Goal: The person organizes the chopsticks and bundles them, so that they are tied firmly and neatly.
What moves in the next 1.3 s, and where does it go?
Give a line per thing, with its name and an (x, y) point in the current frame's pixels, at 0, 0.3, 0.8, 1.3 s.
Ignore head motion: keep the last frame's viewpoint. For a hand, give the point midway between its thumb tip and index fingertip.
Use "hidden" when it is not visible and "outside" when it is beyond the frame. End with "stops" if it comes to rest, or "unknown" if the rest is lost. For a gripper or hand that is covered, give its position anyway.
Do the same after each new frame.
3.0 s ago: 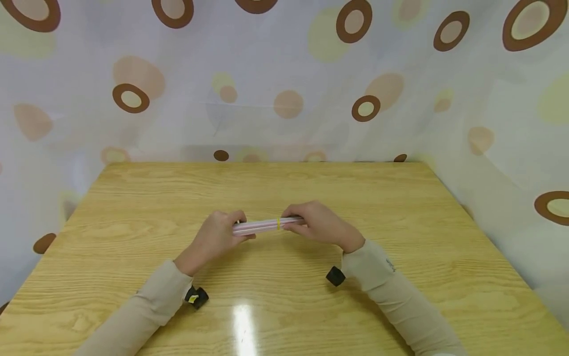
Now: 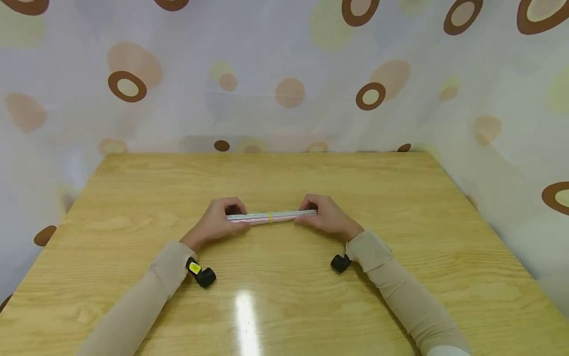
left hand: (256, 219) (256, 218) (255, 217) (246, 207)

